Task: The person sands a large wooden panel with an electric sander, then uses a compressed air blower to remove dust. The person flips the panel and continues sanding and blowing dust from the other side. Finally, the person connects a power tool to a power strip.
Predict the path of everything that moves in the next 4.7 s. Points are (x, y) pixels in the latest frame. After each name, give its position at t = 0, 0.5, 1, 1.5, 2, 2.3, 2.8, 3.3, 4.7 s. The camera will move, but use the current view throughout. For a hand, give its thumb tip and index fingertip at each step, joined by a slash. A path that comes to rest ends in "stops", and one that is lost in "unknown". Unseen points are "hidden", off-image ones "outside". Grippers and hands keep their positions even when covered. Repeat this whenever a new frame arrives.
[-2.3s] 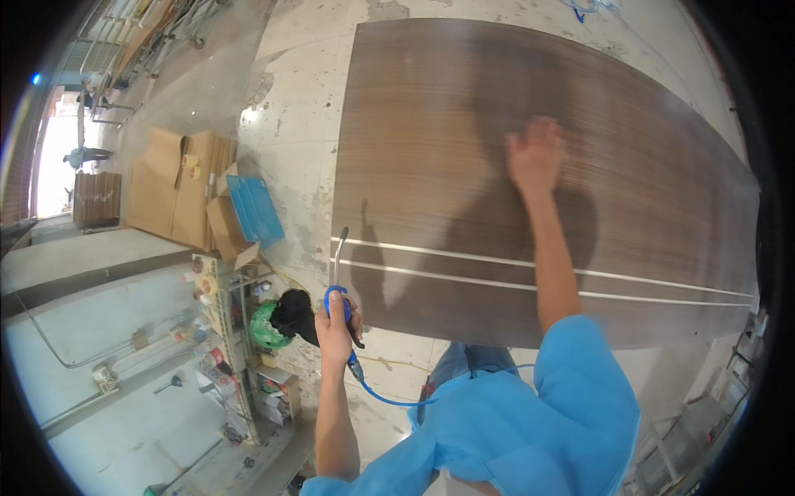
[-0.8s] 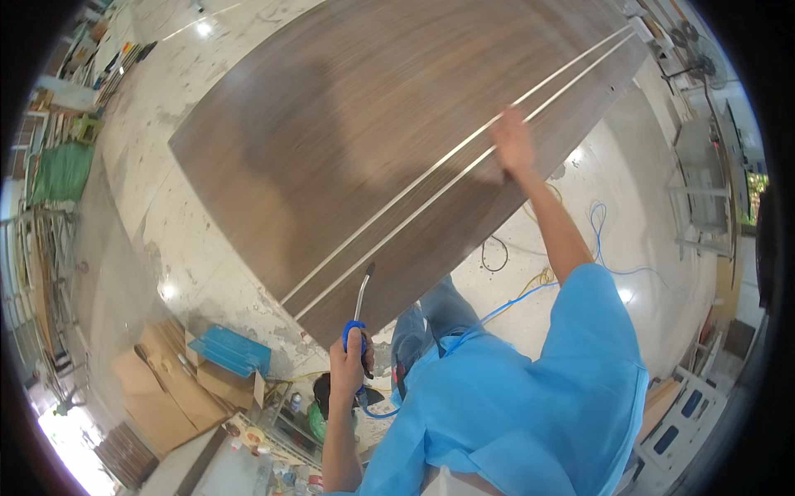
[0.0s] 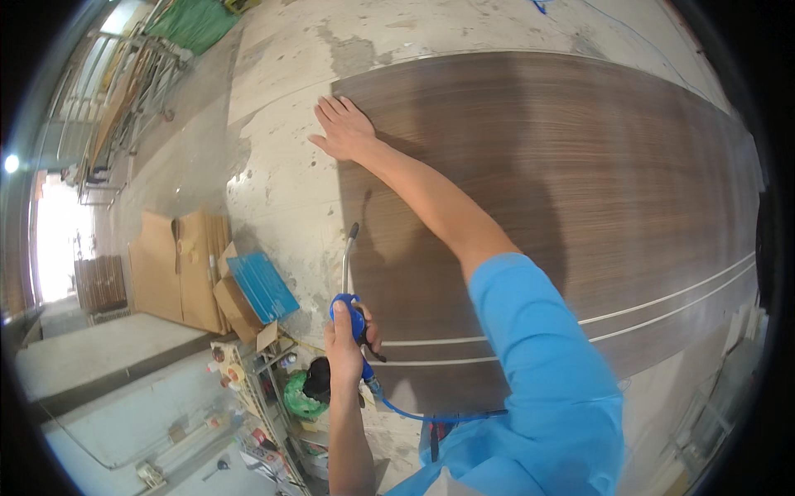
blue air blow gun with hose: (347, 310) (401, 326) (417, 376) (435, 408) (523, 389) (642, 351) (704, 352) (719, 341) (755, 284)
left hand: (334, 304)/(367, 320) (389, 311)/(415, 323) (407, 363)/(426, 369) (426, 383)/(439, 384) (503, 371)/(503, 366) (479, 338)/(443, 319) (614, 292)/(609, 266) (672, 284)/(677, 258) (728, 215)/(728, 195)
right hand: (314, 138)/(320, 105) (545, 82)/(565, 66) (428, 411)/(430, 383) (443, 440)/(466, 408) (527, 410)/(520, 401) (627, 376)/(626, 369) (698, 364)/(684, 369) (716, 354)/(703, 358) (752, 291)/(749, 283)

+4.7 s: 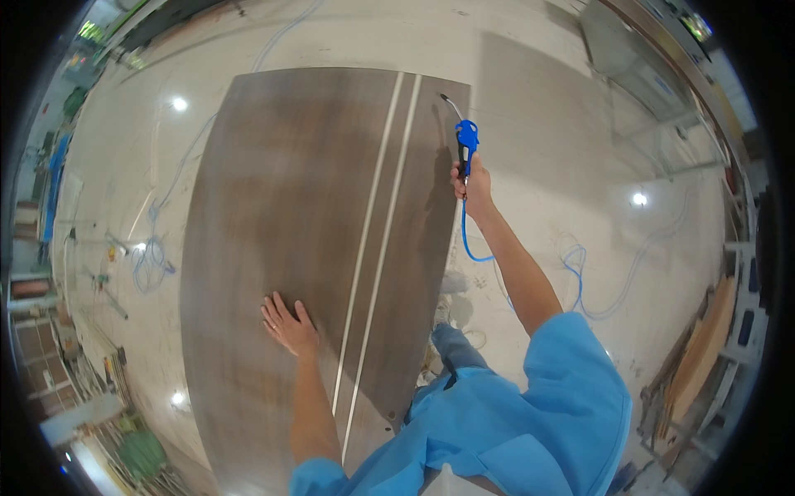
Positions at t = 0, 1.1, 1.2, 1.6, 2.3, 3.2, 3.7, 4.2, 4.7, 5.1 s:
blue air blow gun with hose: (466, 136) (296, 125) (310, 139) (404, 300) (296, 372) (335, 414) (345, 421) (350, 445) (320, 489) (254, 412)
right hand: (476, 151)/(455, 164) (308, 120)/(309, 149) (323, 129)/(329, 159) (404, 279)/(435, 291) (287, 354)/(308, 350) (327, 408)/(347, 409) (359, 423)/(372, 428) (359, 449)/(365, 455) (326, 489)/(333, 484) (254, 410)/(255, 415)

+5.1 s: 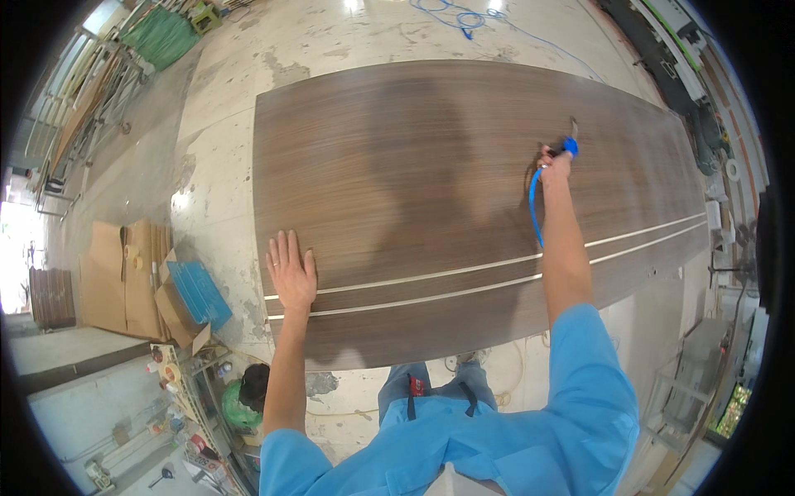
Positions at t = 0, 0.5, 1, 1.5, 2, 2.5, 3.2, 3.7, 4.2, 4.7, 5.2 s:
blue air blow gun with hose: (568, 148) (402, 166) (569, 255) (516, 354) (377, 397) (369, 370) (353, 224) (357, 188) (353, 195) (452, 222) (465, 209)
left hand: (308, 252)/(290, 231) (311, 254)/(295, 234) (312, 297)/(297, 275) (321, 291)/(311, 265) (326, 342)/(325, 317) (284, 326)/(288, 302) (298, 165)/(307, 138) (338, 107)/(344, 88) (352, 107)/(361, 88) (354, 115)/(364, 94) (354, 118)/(371, 100)
right hand: (568, 148)/(550, 147) (419, 168)/(420, 193) (571, 268)/(560, 287) (521, 366)/(510, 378) (386, 408)/(379, 417) (370, 383)/(355, 387) (363, 242)/(348, 256) (371, 205)/(354, 221) (364, 213)/(346, 226) (446, 231)/(427, 221) (454, 208)/(440, 197)

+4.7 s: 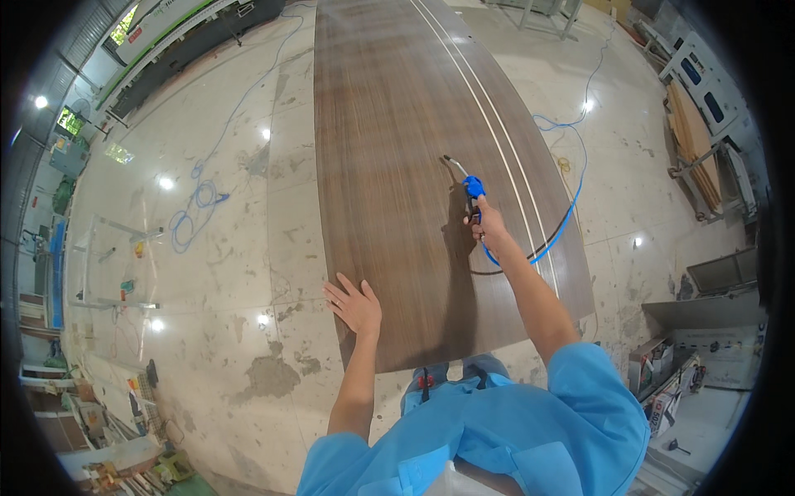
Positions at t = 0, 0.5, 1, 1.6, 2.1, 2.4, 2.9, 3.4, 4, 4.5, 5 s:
brown wooden door panel with two stripes: (422, 149) (422, 149) (422, 149) (422, 149) (422, 149) (422, 149) (422, 149) (422, 149) (422, 149) (450, 205) (448, 213)
blue air blow gun with hose: (473, 188) (456, 182) (456, 298) (583, 330) (593, 314) (555, 332) (552, 336) (552, 336) hidden hidden hidden
left hand: (363, 282)/(338, 274) (368, 281)/(347, 266) (353, 275)/(335, 261) (402, 296)/(383, 278) (505, 287)/(499, 264) (461, 292)/(442, 275) (329, 353)/(313, 359) (306, 319)/(310, 326) (361, 359)/(364, 371) (323, 366)/(329, 379) (307, 354)/(310, 367)
right hand: (477, 195)/(468, 212) (454, 191)/(442, 204) (470, 304)/(468, 320) (592, 339)/(582, 354) (592, 328)/(581, 336) (559, 340)/(558, 341) (574, 291)/(562, 299) (567, 255)/(563, 275) (595, 268)/(594, 282) (586, 322)/(578, 338) (581, 342)/(565, 347)

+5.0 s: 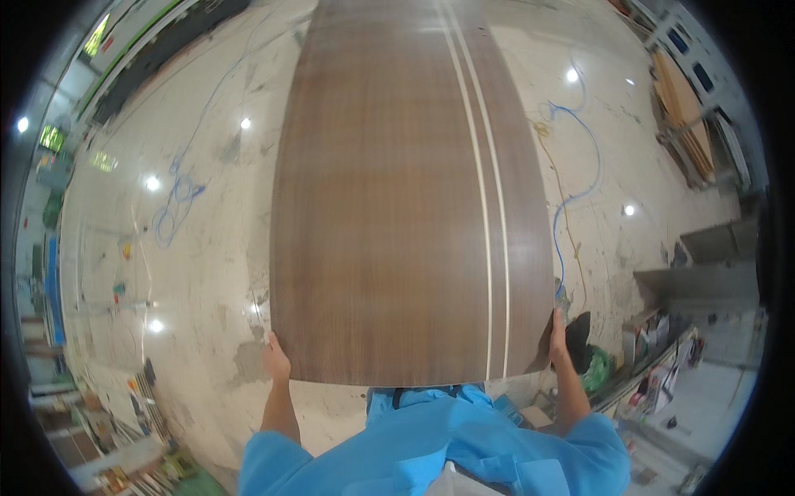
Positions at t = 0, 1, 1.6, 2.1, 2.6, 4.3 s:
brown wooden door panel with two stripes: (404, 180) (468, 206) (558, 210) (594, 150) (601, 175) (309, 130)
left hand: (270, 333)/(277, 346) (291, 345)/(299, 352) (382, 328)/(399, 322) (464, 294)/(483, 282) (452, 292)/(469, 290) (456, 303)/(474, 308)
right hand: (561, 312)/(545, 317) (624, 328)/(617, 334) (751, 307)/(745, 293) (736, 322)/(719, 298) (739, 365)/(726, 337) unknown

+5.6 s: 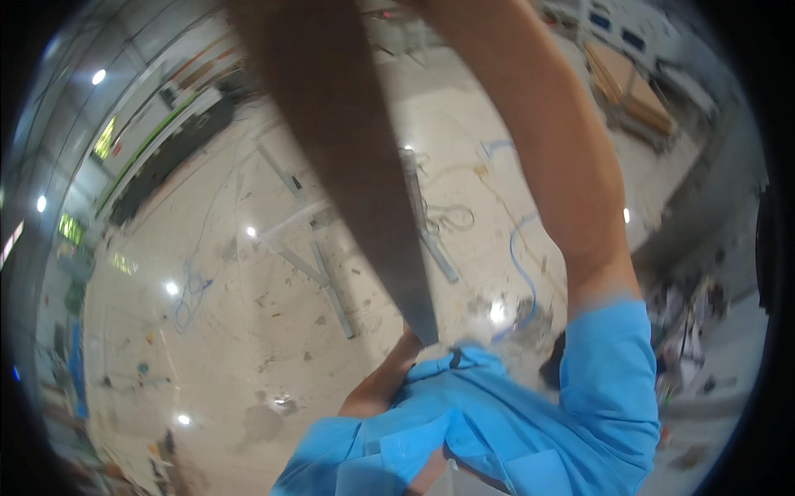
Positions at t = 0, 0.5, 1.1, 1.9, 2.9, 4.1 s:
brown wooden door panel with two stripes: (348, 149) (446, 104) (455, 87) (317, 175) (316, 233) (351, 248)
left hand: (410, 303)/(434, 301) (444, 292)/(472, 285) (250, 160)/(272, 67) (18, 255)/(105, 130) (265, 427)/(272, 418) (323, 437)/(330, 433)

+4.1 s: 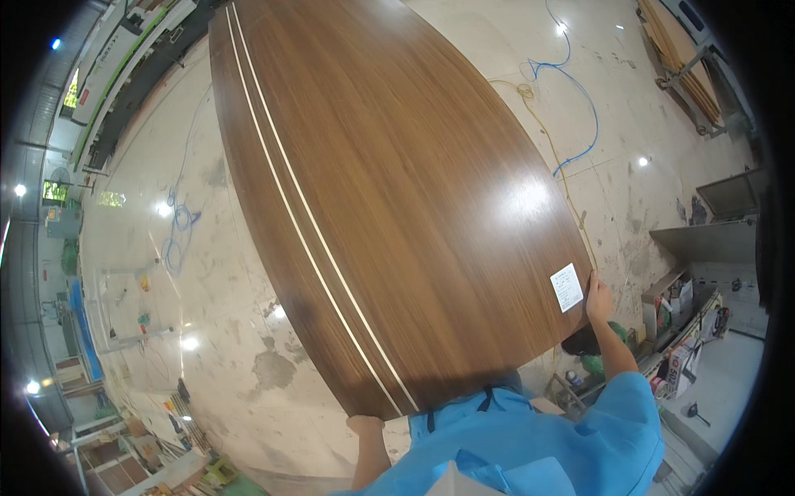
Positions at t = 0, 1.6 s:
brown wooden door panel with two stripes: (379, 192) (377, 150)
left hand: (351, 417)/(356, 408) (301, 376)/(306, 370)
right hand: (594, 272)/(591, 285) (565, 235)/(566, 254)

